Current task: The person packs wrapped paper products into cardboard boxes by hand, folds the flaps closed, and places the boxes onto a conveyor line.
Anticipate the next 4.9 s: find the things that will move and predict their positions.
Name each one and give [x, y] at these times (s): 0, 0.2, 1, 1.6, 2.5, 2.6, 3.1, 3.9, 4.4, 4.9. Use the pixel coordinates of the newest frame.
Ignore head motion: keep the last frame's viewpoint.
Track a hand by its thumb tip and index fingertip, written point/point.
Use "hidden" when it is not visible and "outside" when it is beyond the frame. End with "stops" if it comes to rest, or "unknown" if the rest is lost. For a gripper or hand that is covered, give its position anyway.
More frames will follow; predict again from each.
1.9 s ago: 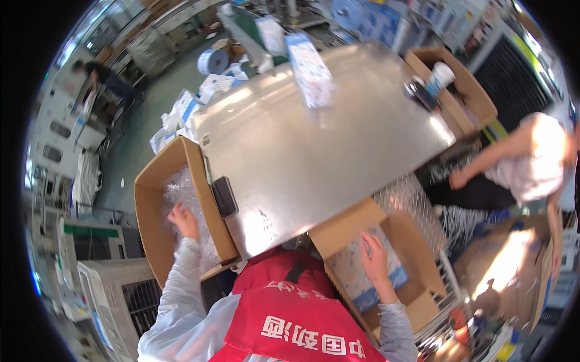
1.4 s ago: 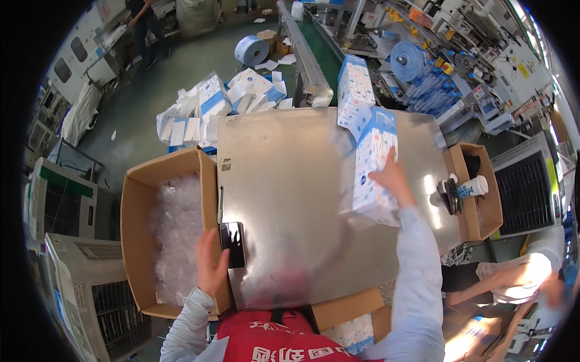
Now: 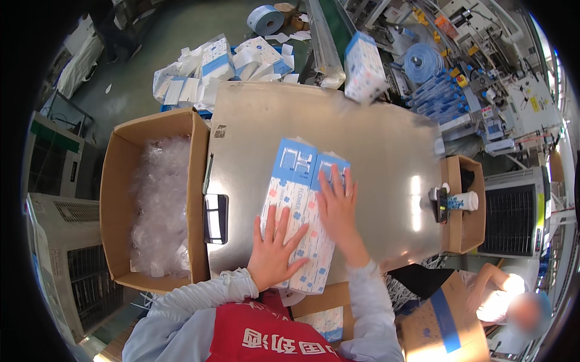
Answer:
blue and white tissue pack: [285, 208] [284, 204] [280, 213] [378, 235] [354, 334] [351, 328] [345, 324] [353, 351] [353, 351] hidden
blue and white tissue pack: [319, 226] [318, 218] [321, 223] [432, 306] [335, 348] [333, 343] [326, 333] [335, 358] [335, 358] hidden
blue and white tissue pack: [364, 68] [368, 90] [359, 233] [441, 352] [307, 346] [307, 346] [307, 346] [307, 346] hidden hidden
brown cardboard box: [324, 317] [324, 317] [324, 317] [324, 317] [324, 317] [324, 317] [324, 317] [335, 359] outside outside
left hand: [306, 259]/[306, 225] [309, 263]/[311, 232] [279, 217]/[267, 198] [305, 291]/[332, 266] [313, 345]/[353, 335] [310, 340]/[351, 329] [306, 321]/[331, 313] [313, 304]/[308, 287] outside/[354, 348] [348, 346]/[353, 331]
right hand: [319, 194]/[322, 175] [352, 128]/[367, 111] [352, 227]/[350, 225] [347, 342]/[364, 321] [338, 348]/[345, 349] [331, 342]/[348, 347] [322, 342]/[340, 341] outside outside outside

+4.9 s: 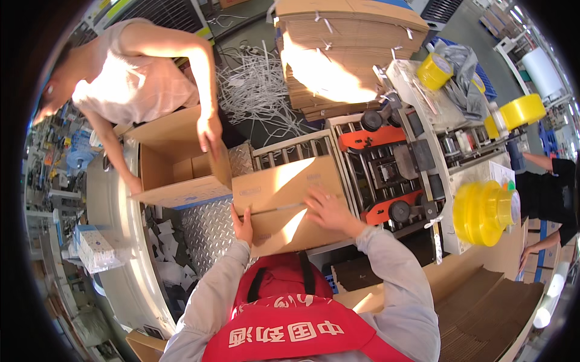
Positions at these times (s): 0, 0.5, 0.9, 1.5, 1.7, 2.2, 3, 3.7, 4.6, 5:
brown cardboard box: [290, 205] [350, 172] [378, 203] [378, 203] [378, 203] [378, 203] hidden hidden hidden hidden
brown cardboard box: hidden hidden outside outside hidden outside [197, 256] [239, 247] [213, 244] [215, 251]
left hand: [249, 210]/[233, 204] [306, 175]/[300, 171] [277, 270]/[281, 258] [230, 263]/[233, 257] [231, 259]/[236, 253] [160, 245]/[172, 231] [136, 260]/[139, 251] [226, 297]/[217, 284] [166, 260]/[176, 250] [189, 257]/[192, 243]
right hand: [310, 220]/[309, 198] [341, 186]/[355, 164] [324, 215]/[327, 203] outside unknown

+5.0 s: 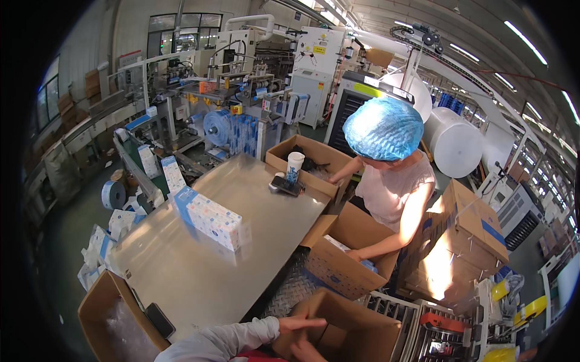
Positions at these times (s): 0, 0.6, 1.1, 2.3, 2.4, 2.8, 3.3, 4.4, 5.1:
brown cardboard box: [344, 330] [326, 331] [312, 319] [310, 329] stops
blue and white tissue pack: [208, 219] [208, 219] [208, 219] [195, 285] [204, 286] [231, 268] [387, 302] [315, 345] [307, 338]
blue and white tissue pack: [148, 160] [148, 160] [148, 160] [148, 160] [133, 173] [142, 192] [226, 257] [278, 347] [278, 347]
left hand: [314, 320]/[309, 311] [290, 304]/[281, 291] [287, 322]/[275, 306] [192, 211]/[183, 197] [197, 200]/[189, 183] [190, 251]/[182, 228] [209, 263]/[194, 238] [280, 324]/[279, 319] [235, 313]/[236, 302]
right hand: [291, 346]/[294, 339] [366, 353]/[379, 354] [346, 345]/[350, 349] [232, 293]/[205, 270] [233, 295]/[204, 281] [268, 282]/[264, 262] [397, 329]/[428, 310] [309, 358]/[310, 348] [248, 307]/[252, 297]

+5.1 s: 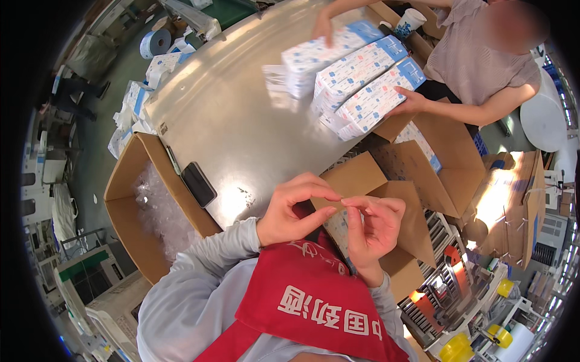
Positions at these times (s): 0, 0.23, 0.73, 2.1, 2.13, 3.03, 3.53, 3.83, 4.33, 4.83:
blue and white tissue pack: hidden [287, 39] [287, 39] [287, 39] [287, 39] [287, 39] [309, 58] [286, 145] [322, 198] [395, 216]
left hand: [327, 210]/[336, 198] [339, 221]/[343, 207] [350, 223]/[354, 212] [348, 228]/[354, 222] [347, 229]/[353, 224] [347, 159]/[347, 135] [334, 98]/[338, 81] [221, 167]/[212, 148] [205, 214]/[196, 212] [191, 221]/[181, 225]
right hand: [349, 208]/[368, 204] [356, 218]/[373, 221] [366, 227]/[381, 233] [353, 236]/[358, 247] [353, 236]/[357, 246] [367, 205]/[374, 198] [359, 195]/[372, 175] [328, 160]/[314, 112] [368, 221]/[392, 167] [386, 241]/[404, 223]

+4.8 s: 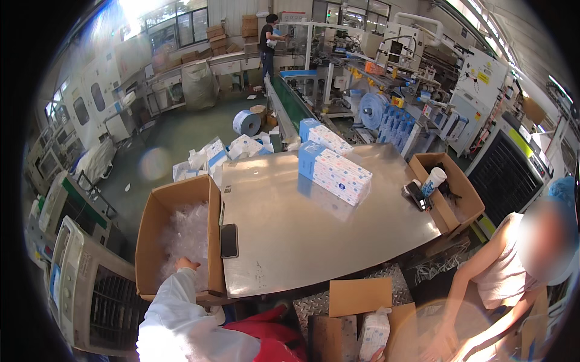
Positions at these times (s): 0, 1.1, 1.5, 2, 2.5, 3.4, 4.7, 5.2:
blue and white tissue pack: [373, 335] [361, 338] stops
blue and white tissue pack: [335, 174] [335, 174] [335, 174] [335, 174] [340, 176] [303, 177] [306, 242] [304, 240]
blue and white tissue pack: [326, 137] [326, 137] [326, 137] [326, 137] [326, 137] [332, 163] [314, 258] [313, 257]
left hand: [200, 266]/[190, 263] [184, 267]/[180, 269] [220, 246]/[220, 246] [337, 330]/[340, 319] [285, 263]/[286, 250] [305, 191]/[310, 169] [305, 263]/[305, 237] [305, 262]/[304, 236]
right hand: outside/[382, 352] [339, 356]/[361, 352] [343, 351]/[355, 344] outside/[362, 352] [358, 205]/[369, 173] [339, 192]/[357, 166] [303, 283]/[324, 266] [305, 281]/[324, 265]

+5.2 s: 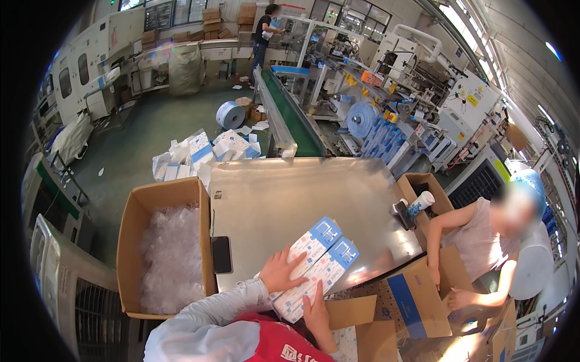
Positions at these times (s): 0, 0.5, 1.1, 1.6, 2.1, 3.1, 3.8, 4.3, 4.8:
blue and white tissue pack: [301, 256] [305, 248] [303, 243] [310, 245] [304, 251] [309, 244] [305, 253] stops
blue and white tissue pack: [318, 279] [327, 273] [327, 278] [331, 275] [323, 275] [332, 271] [321, 274] stops
left hand: [305, 280]/[305, 254] [299, 277]/[300, 250] [289, 267]/[296, 246] [300, 278]/[307, 254] [296, 275]/[303, 256] [298, 271]/[302, 251] [306, 278]/[301, 243] [309, 273]/[303, 241] [310, 272]/[303, 240]
right hand: [305, 298]/[322, 283] [299, 292]/[314, 278] [296, 288]/[313, 274] [299, 289]/[315, 275] [299, 293]/[314, 279] [299, 287]/[314, 274] [306, 297]/[325, 284] [309, 292]/[328, 280] [311, 291]/[329, 279]

